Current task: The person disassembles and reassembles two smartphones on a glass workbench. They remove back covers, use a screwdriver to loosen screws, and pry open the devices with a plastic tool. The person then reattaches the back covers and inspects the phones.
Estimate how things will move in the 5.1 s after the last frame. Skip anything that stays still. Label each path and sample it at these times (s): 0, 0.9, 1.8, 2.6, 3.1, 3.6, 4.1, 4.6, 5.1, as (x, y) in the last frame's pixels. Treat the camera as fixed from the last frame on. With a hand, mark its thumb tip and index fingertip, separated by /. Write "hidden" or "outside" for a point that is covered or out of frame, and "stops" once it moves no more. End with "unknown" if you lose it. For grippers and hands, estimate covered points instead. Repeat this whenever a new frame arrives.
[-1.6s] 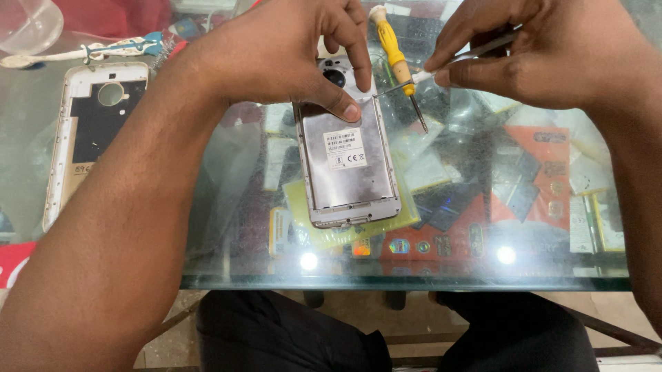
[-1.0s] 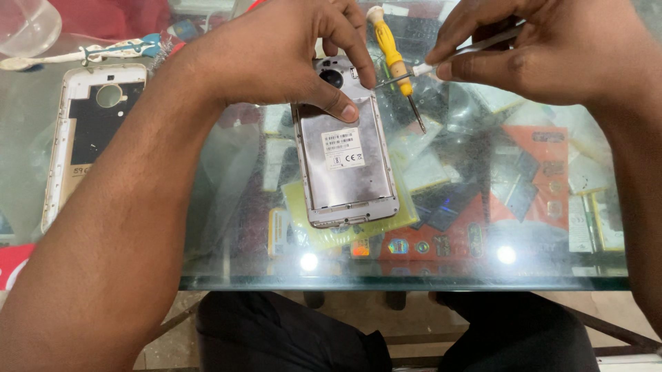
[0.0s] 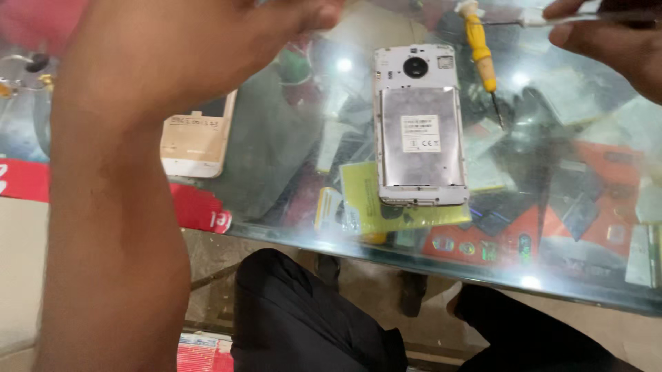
smartphone with back cover removed: (420, 125) (419, 125) (419, 127) (437, 125) (435, 117) (441, 89) (438, 88) (438, 88) (434, 81)
white screwdriver: (567, 18) outside outside (545, 4) outside outside outside outside (521, 22)
yellow screwdriver: (483, 60) (483, 60) (483, 60) (483, 60) (499, 62) (485, 38) (464, 19) (445, 1) hidden
left hand: (281, 39)/(266, 37) (412, 92)/(441, 32) (413, 90)/(451, 45) (417, 94)/(404, 51) (400, 112)/(444, 57) (389, 140)/(409, 53) unknown
right hand: (550, 36)/(550, 16) outside (559, 4)/outside (547, 9)/outside outside outside outside outside (517, 48)/outside

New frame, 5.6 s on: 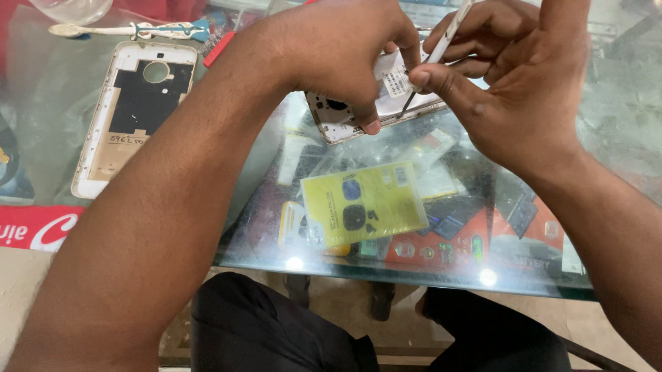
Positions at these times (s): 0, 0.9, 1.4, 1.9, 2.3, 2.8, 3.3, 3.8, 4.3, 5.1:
white screwdriver: (439, 50) (437, 53) (424, 52) (429, 55) (445, 57) (430, 92) (418, 106) (413, 107) (407, 109) (413, 104)
left hand: (362, 133)/(404, 63) (366, 134)/(402, 60) (364, 134)/(403, 64) (360, 129)/(376, 88) (365, 134)/(411, 62) (368, 135)/(407, 67) (370, 137)/(406, 67) (365, 137)/(372, 76) (367, 138)/(376, 84) (373, 138)/(387, 86)
right hand: (435, 78)/outside (428, 84)/outside (407, 88)/outside (425, 75)/outside (439, 59)/(461, 34) (445, 91)/(474, 77) (442, 102)/(464, 91) (430, 103)/(450, 87) (434, 95)/(446, 89) (443, 95)/(444, 78)

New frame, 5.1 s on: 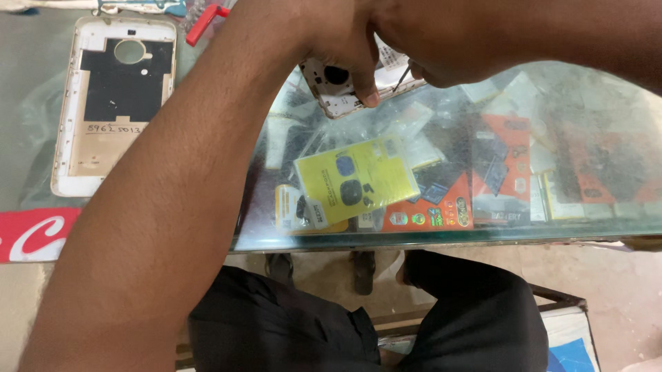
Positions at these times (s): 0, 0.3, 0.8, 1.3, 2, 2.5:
white screwdriver: (403, 75) (415, 61) (441, 29) outside (451, 21) (445, 26)
left hand: (372, 110)/(378, 58) (364, 108)/(367, 46) (362, 109)/(395, 34) (359, 105)/(389, 30) (367, 111)/(397, 36) (368, 112)/(397, 37)
right hand: (432, 65)/(432, 47) (442, 55)/(455, 45) (486, 2)/(490, 0) outside (468, 14)/outside (448, 26)/outside

